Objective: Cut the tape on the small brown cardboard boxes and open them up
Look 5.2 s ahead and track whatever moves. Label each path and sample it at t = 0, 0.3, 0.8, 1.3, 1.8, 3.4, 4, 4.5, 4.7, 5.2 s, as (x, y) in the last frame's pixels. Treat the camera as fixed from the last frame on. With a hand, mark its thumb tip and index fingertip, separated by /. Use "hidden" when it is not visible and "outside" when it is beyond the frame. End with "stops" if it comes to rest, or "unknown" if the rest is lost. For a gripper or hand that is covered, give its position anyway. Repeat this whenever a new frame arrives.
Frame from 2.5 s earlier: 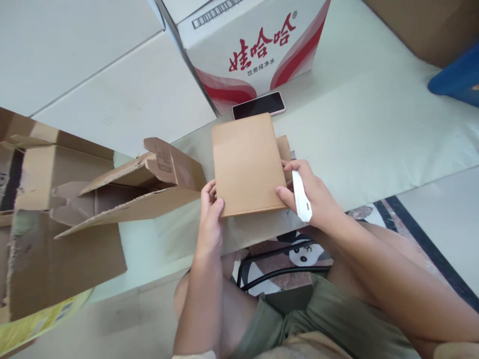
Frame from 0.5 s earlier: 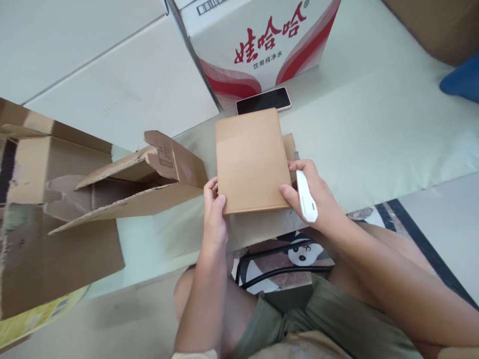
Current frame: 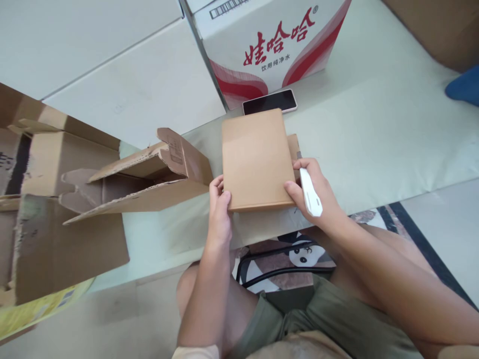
small brown cardboard box: (257, 161) (257, 160) (258, 160) (258, 160) (258, 160) (269, 156) (252, 163) (246, 170) (244, 169) (240, 179)
white utility knife: (309, 188) (309, 188) (309, 189) (310, 190) (311, 191) hidden (308, 189) (306, 189) (307, 188) (348, 185)
left hand: (228, 188)/(225, 177) (228, 189)/(224, 177) (228, 189)/(224, 177) (228, 190)/(224, 177) (228, 190)/(225, 178) (236, 188)/(229, 177) (226, 186)/(222, 179) (229, 190)/(220, 188) (223, 189)/(221, 189) (207, 199)/(203, 213)

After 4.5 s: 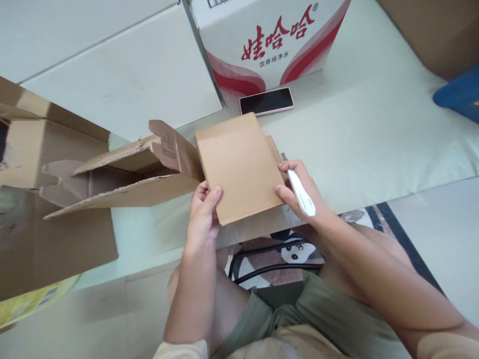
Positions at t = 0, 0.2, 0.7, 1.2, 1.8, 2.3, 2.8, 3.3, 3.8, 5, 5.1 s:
small brown cardboard box: (241, 168) (239, 166) (235, 176) (240, 167) (216, 165) (217, 164) (218, 165) (210, 170) (208, 173) (220, 161) (224, 160)
white utility knife: (299, 188) (300, 187) (339, 185) (349, 188) (347, 235) (293, 231) (302, 229) (335, 193) (308, 194) (324, 201) (326, 201)
left hand: (223, 187)/(214, 185) (217, 186)/(215, 186) (200, 195)/(195, 209) (234, 199)/(226, 219) (214, 185)/(219, 201) (216, 182)/(222, 202) (217, 186)/(221, 205) (200, 192)/(203, 217) (212, 216)/(211, 229) (184, 239)/(189, 187) (184, 238)/(189, 186)
right hand: (272, 190)/(279, 174) (273, 186)/(282, 170) (316, 165)/(316, 164) (328, 168)/(329, 160) (331, 234)/(311, 208) (266, 231)/(258, 214) (271, 225)/(261, 207) (309, 182)/(309, 169) (280, 190)/(287, 177) (288, 201)/(295, 170) (290, 205)/(296, 169)

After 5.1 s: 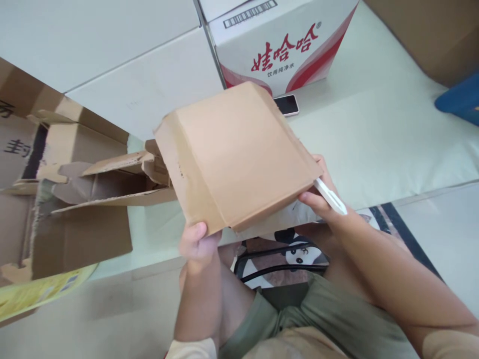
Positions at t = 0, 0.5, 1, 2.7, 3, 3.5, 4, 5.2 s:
small brown cardboard box: (236, 158) (246, 170) (246, 167) (243, 172) (236, 174) (239, 171) (243, 166) hidden
white utility knife: (329, 195) (332, 180) (342, 182) (336, 171) (333, 178) (313, 189) (302, 199) (328, 215)
left hand: (202, 222)/(204, 180) (198, 188)/(210, 191) (188, 193)/(201, 221) (196, 186)/(206, 187) (196, 187)/(201, 184) unknown
right hand: (295, 199)/(301, 168) (301, 165)/(325, 164) (321, 162)/(322, 167) (308, 159)/(316, 163) (311, 162)/(322, 163) (288, 181)/(298, 182) (283, 193)/(285, 200) (298, 210)/(307, 211)

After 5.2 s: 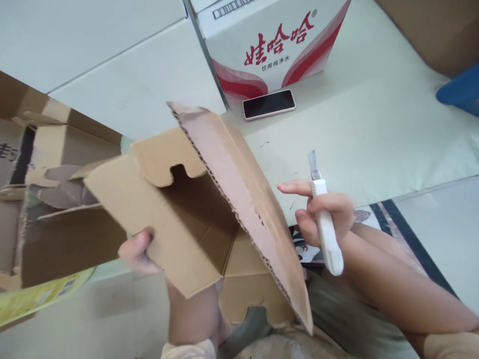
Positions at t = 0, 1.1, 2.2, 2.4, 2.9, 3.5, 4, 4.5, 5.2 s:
small brown cardboard box: hidden (221, 192) (236, 171) (243, 170) (251, 172) (240, 174) stops
white utility knife: (324, 217) (328, 188) (328, 186) (321, 187) (329, 190) (334, 167) (312, 167) (302, 176) (309, 177)
right hand: (294, 213)/(302, 213) (300, 177)/(309, 172) (297, 171)/(309, 163) (293, 184)/(310, 164) (293, 164)/(312, 166) (305, 156)/(329, 154) (299, 167)/(305, 162) (281, 180)/(282, 164) (288, 176)/(293, 169)

